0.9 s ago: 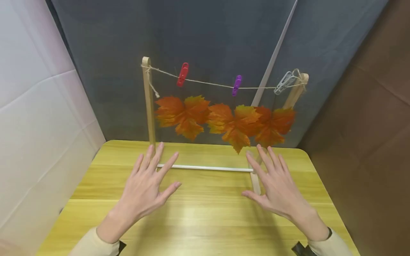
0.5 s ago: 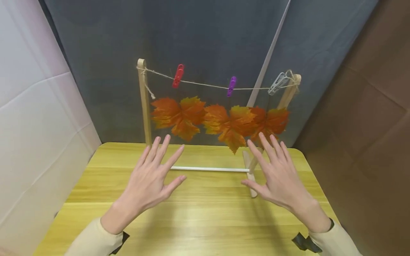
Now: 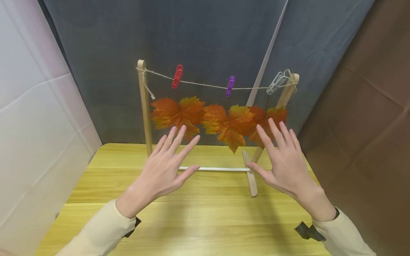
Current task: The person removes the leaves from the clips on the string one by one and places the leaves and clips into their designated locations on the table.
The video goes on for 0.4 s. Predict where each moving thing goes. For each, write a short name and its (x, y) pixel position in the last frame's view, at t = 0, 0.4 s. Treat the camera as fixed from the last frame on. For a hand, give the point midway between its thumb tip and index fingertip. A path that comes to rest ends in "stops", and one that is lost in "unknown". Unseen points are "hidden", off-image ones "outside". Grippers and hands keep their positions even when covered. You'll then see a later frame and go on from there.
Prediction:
left hand: (191, 152) (203, 139)
right hand: (243, 145) (251, 132)

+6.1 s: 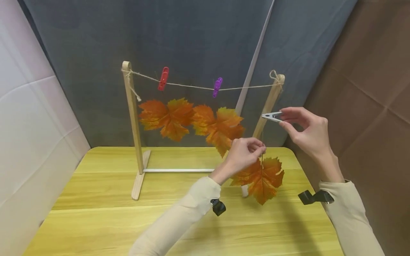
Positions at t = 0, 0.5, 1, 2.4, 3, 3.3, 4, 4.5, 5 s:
orange maple leaf: (262, 179) (251, 193) (235, 206) (194, 226) (173, 231) (157, 233) (123, 236) (108, 238) (98, 235)
pale grey clothespin: (272, 116) (266, 137) (262, 152) (258, 180) (258, 187) (257, 189) stops
left hand: (255, 149) (244, 156) (231, 167) (195, 185) (173, 190) (159, 192) (127, 196) (108, 203) (99, 201)
right hand: (271, 119) (267, 136) (262, 150) (256, 179) (256, 185) (255, 187) stops

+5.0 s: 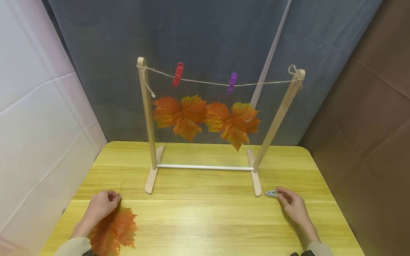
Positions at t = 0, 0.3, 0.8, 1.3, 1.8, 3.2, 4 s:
orange maple leaf: (114, 230) (114, 228) (115, 226) (104, 226) stops
left hand: (112, 198) (112, 197) (113, 196) (113, 190) (122, 182) (158, 168) (185, 139)
right hand: (268, 192) (268, 192) (269, 193) (271, 184) (269, 174) (257, 140) (245, 101)

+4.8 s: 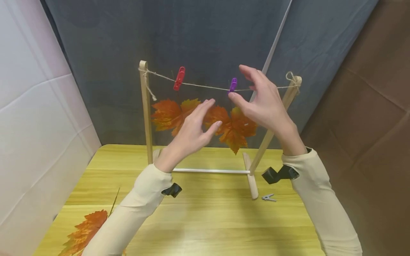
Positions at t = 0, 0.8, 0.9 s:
left hand: (209, 112) (224, 106) (224, 107)

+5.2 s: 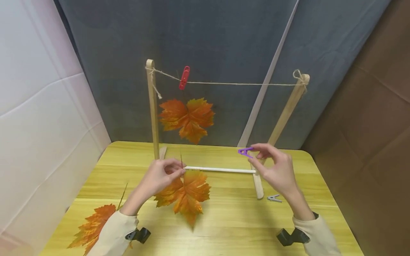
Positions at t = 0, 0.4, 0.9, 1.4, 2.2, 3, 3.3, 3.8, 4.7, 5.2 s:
orange maple leaf: (186, 194) (175, 212) (166, 222) (168, 224) (169, 225) (168, 227) (168, 227) (167, 227) stops
purple clothespin: (245, 151) (247, 165) (252, 177) (258, 192) (266, 205) (275, 211) stops
left hand: (178, 171) (168, 182) (162, 190) (165, 194) (165, 196) (163, 198) (162, 197) (161, 196) (153, 186) (150, 177)
right hand: (241, 154) (244, 167) (247, 180) (254, 193) (262, 207) (270, 212) (270, 213) (272, 214) (272, 194) (265, 177)

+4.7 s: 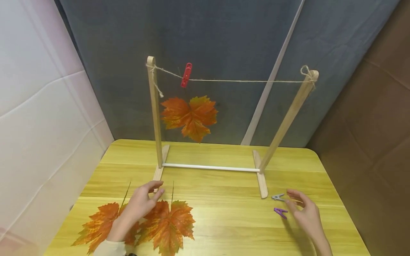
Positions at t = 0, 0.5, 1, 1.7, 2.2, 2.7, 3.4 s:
left hand: (156, 184) (153, 176) (152, 167) (154, 150) (155, 137) (160, 117) (169, 99)
right hand: (276, 194) (269, 177) (259, 161) (235, 136) (220, 120) (199, 104) (183, 74)

